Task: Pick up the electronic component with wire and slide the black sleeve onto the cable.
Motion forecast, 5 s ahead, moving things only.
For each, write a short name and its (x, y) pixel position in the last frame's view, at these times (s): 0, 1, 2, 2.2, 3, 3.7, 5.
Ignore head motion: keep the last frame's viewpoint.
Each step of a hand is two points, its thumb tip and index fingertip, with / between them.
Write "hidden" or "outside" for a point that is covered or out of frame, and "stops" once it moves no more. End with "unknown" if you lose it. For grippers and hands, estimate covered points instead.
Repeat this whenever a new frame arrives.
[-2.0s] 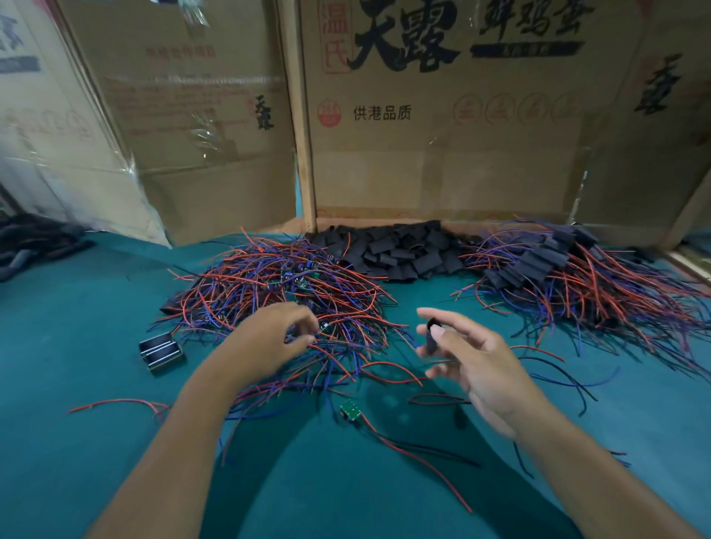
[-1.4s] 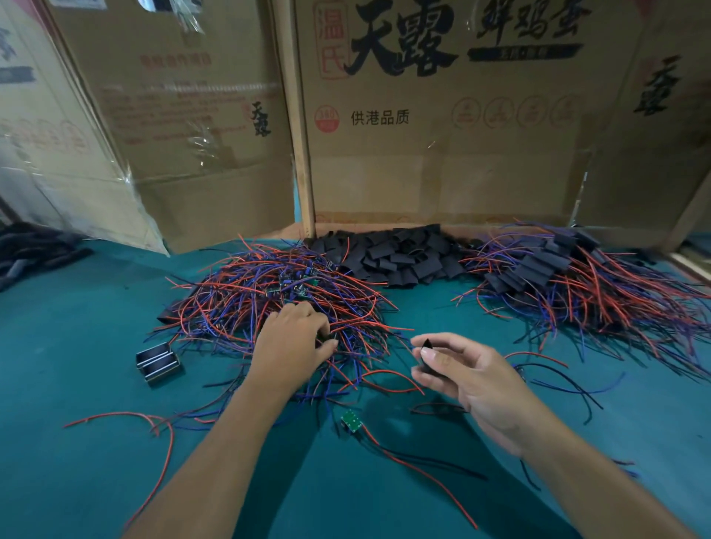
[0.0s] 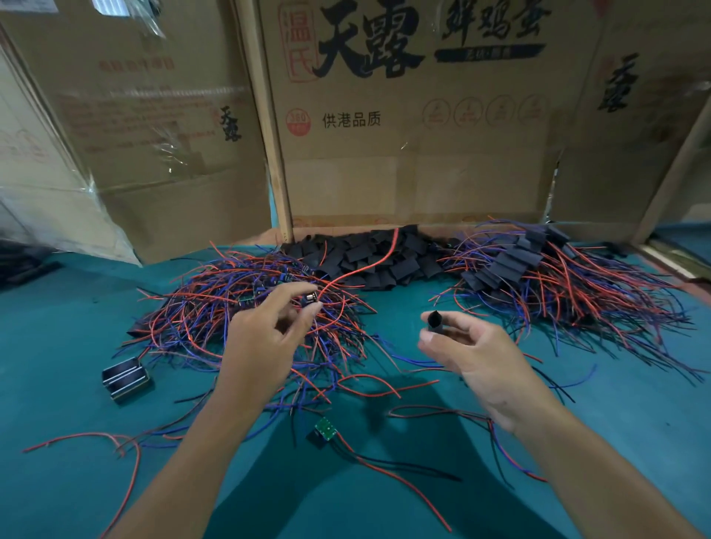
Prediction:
black sleeve: (435, 323) (382, 388) (357, 404) (346, 420) (366, 383) (395, 349) (404, 346)
small circuit board with wires: (310, 299) (285, 287) (282, 287) (275, 287) (330, 302) (369, 316) (392, 326)
left hand: (314, 304)/(316, 290) (291, 298)/(288, 277) (280, 292)/(281, 279) (280, 293)/(279, 282) (321, 313)/(338, 289) (367, 331)/(365, 297) (371, 350)/(386, 304)
right hand: (419, 334)/(420, 318) (367, 405)/(370, 386) (341, 430)/(339, 391) (326, 446)/(332, 410) (346, 396)/(367, 393) (375, 358)/(385, 352) (381, 351)/(389, 347)

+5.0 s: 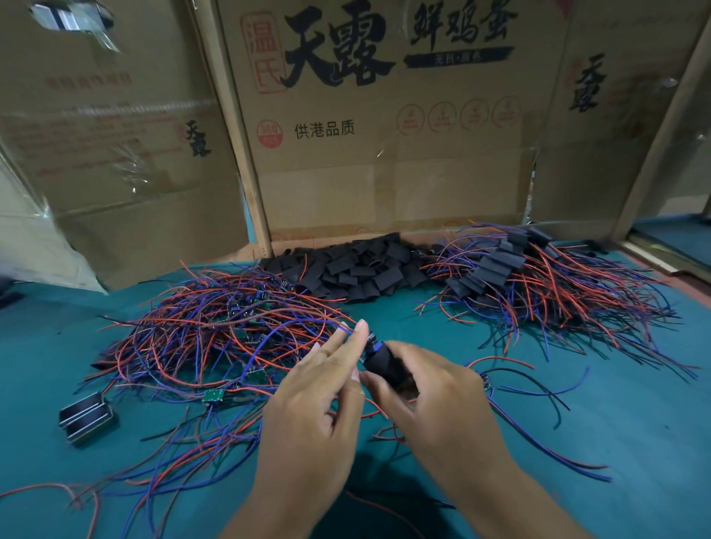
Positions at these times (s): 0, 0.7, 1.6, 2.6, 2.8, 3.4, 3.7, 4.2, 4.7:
black sleeve: (386, 365) (387, 365) (395, 358) (392, 370) (389, 371) (378, 380) (370, 373) (513, 193) hidden
small circuit board with wires: (371, 343) (376, 342) (369, 346) (374, 361) (372, 364) (364, 372) (359, 368) (501, 194) hidden
left hand: (350, 370)/(363, 320) (360, 382)/(369, 320) (355, 377)/(367, 331) (364, 378)/(386, 362) (355, 378)/(382, 357) (352, 380)/(378, 364) (348, 374)/(374, 361) (342, 371)/(349, 350) (288, 344)/(292, 343)
right hand: (360, 372)/(370, 366) (362, 373)/(382, 370) (379, 359)/(392, 344) (376, 368)/(382, 356) (370, 373)/(383, 356) (366, 401)/(375, 364) (383, 382)/(383, 369) (529, 200)/(531, 190) (360, 299)/(372, 278)

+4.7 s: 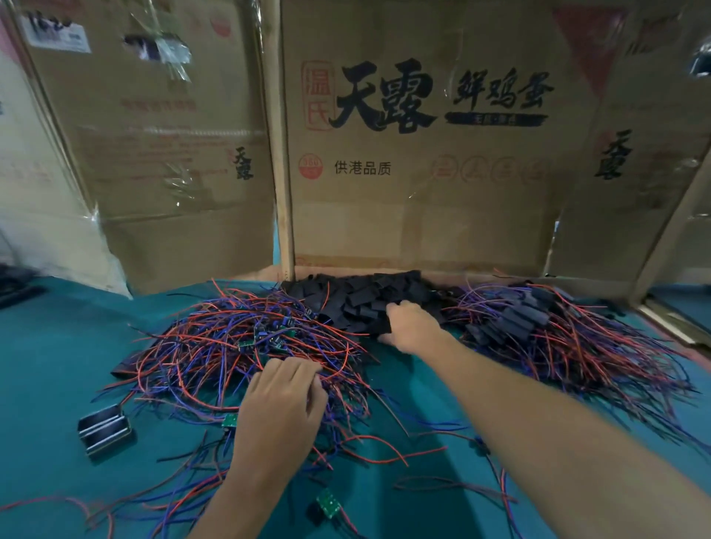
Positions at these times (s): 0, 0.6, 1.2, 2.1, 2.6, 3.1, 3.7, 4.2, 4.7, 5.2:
black sleeve: hidden (382, 392) (393, 444) (422, 406) (434, 383) (390, 429) (361, 454) (360, 453) (364, 454) (367, 449)
small circuit board with wires: (230, 421) (230, 421) (230, 421) (249, 408) (225, 338) (251, 341) (247, 341) (248, 341) (244, 339) (239, 337)
left hand: (318, 379)/(319, 376) (383, 429)/(372, 365) (387, 458)/(394, 426) (262, 410)/(265, 400) (216, 325)/(239, 316) (245, 333)/(271, 316) (243, 331)/(275, 314) (244, 333)/(272, 313) (245, 334)/(263, 309) (243, 334)/(257, 305)
right hand: (380, 335)/(393, 314) (401, 380)/(388, 383) (384, 453)/(375, 388) (413, 419)/(409, 385) (428, 392)/(430, 358) (391, 454)/(377, 414) (362, 480)/(348, 436) (364, 478)/(346, 438) (365, 478)/(348, 433) (372, 467)/(352, 428)

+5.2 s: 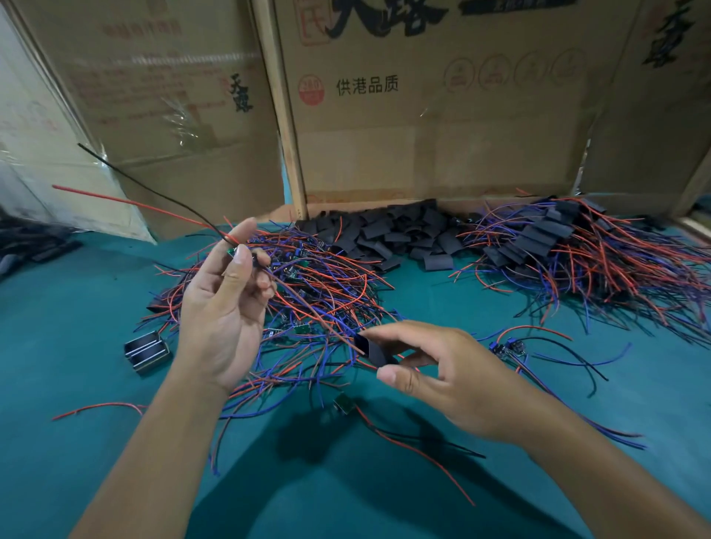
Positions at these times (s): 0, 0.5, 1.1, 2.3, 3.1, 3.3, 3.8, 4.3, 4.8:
black sleeve: (374, 351) (388, 335) (399, 324) (397, 331) (518, 212) stops
small circuit board with wires: (244, 256) (316, 281) (371, 308) (388, 328) hidden hidden hidden hidden hidden
black sleeve: hidden hidden hidden hidden hidden hidden (400, 336) (427, 337) (433, 328)
left hand: (248, 252)/(258, 224) (335, 282)/(336, 269) (376, 311)/(377, 299) (394, 342)/(376, 340) (321, 305)/(321, 310) (319, 302)/(319, 310) (407, 364)/(392, 309) (359, 334)/(348, 307) (313, 313)/(299, 306)
right hand: (378, 365)/(359, 333) (378, 349)/(377, 316) (391, 337)/(390, 306) (401, 352)/(403, 340) (406, 261)/(404, 253) (398, 261)/(386, 258) (397, 328)/(415, 350) (425, 332)/(405, 337) (433, 322)/(411, 327)

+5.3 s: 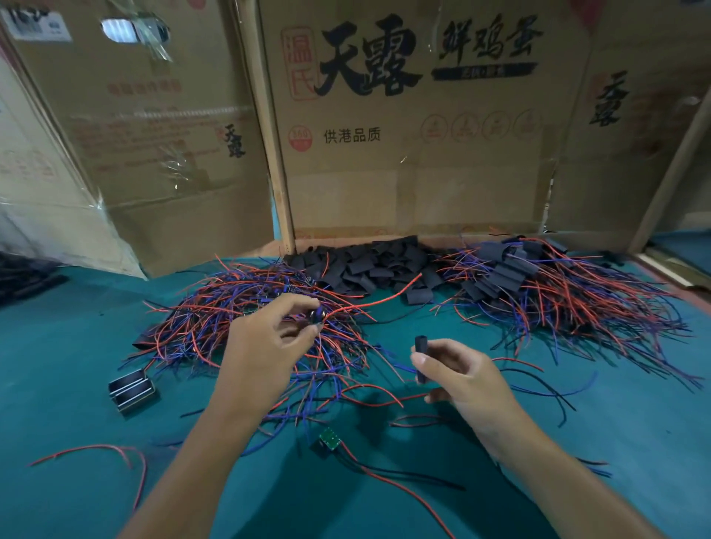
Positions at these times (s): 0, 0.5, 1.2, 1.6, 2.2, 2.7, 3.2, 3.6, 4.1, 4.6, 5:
black sleeve: (421, 358) (416, 358) (379, 409) (386, 407) (417, 375) (398, 383) (392, 379) (397, 375) (397, 367) (399, 369) (393, 386)
small circuit board with wires: (315, 316) (304, 325) (320, 326) (324, 323) (267, 301) (272, 302) (327, 324) (351, 339) (376, 356) (378, 364) (373, 380)
left hand: (315, 328)/(321, 307) (321, 331)/(306, 310) (339, 331)/(338, 332) (341, 327)/(354, 335) (286, 302)/(310, 314) (292, 304)/(314, 314) (349, 327)/(347, 306) (341, 327)/(369, 327) (375, 354)/(367, 359) (378, 366)/(369, 366) (378, 383)/(358, 388)
right hand: (412, 360)/(410, 357) (407, 364)/(406, 358) (374, 405)/(358, 407) (382, 400)/(367, 410) (398, 389)/(406, 377) (390, 401)/(394, 367) (376, 393)/(384, 369) (380, 386)/(385, 359) (388, 388)/(394, 354) (392, 393)/(393, 356) (387, 404)/(381, 366)

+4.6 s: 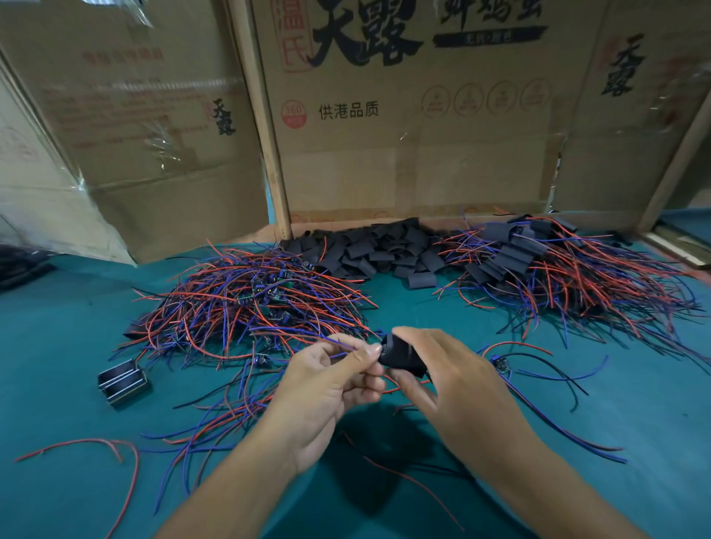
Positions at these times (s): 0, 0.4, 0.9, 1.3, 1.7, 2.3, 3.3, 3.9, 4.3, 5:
black sleeve: (402, 355) (397, 373) (389, 381) (466, 271) (488, 250) (519, 221) stops
small circuit board with wires: (380, 350) (376, 367) (370, 377) (453, 269) hidden hidden hidden hidden hidden hidden
black sleeve: (422, 280) (422, 280) (422, 280) (422, 280) (422, 280) (391, 268) (406, 345) (398, 397) (403, 399) (386, 358)
small circuit board with wires: hidden hidden hidden hidden hidden hidden (249, 292) (228, 245) (266, 261) (254, 279)
left hand: (381, 353)/(371, 353) (381, 370)/(360, 376) (377, 379)/(354, 390) (332, 329)/(337, 343) (331, 340)/(318, 355) (335, 338)/(325, 335) (250, 298)/(250, 280) (245, 256)/(233, 250) (270, 246)/(275, 257) (251, 265)/(256, 284)
right hand: (396, 380)/(396, 341) (391, 391)/(384, 352) (392, 408)/(383, 374) (458, 279)/(459, 263) (521, 215)/(535, 200) (400, 262)/(400, 262) (413, 349)/(405, 340) (372, 400)/(377, 373) (389, 407)/(391, 379) (375, 377)/(376, 352)

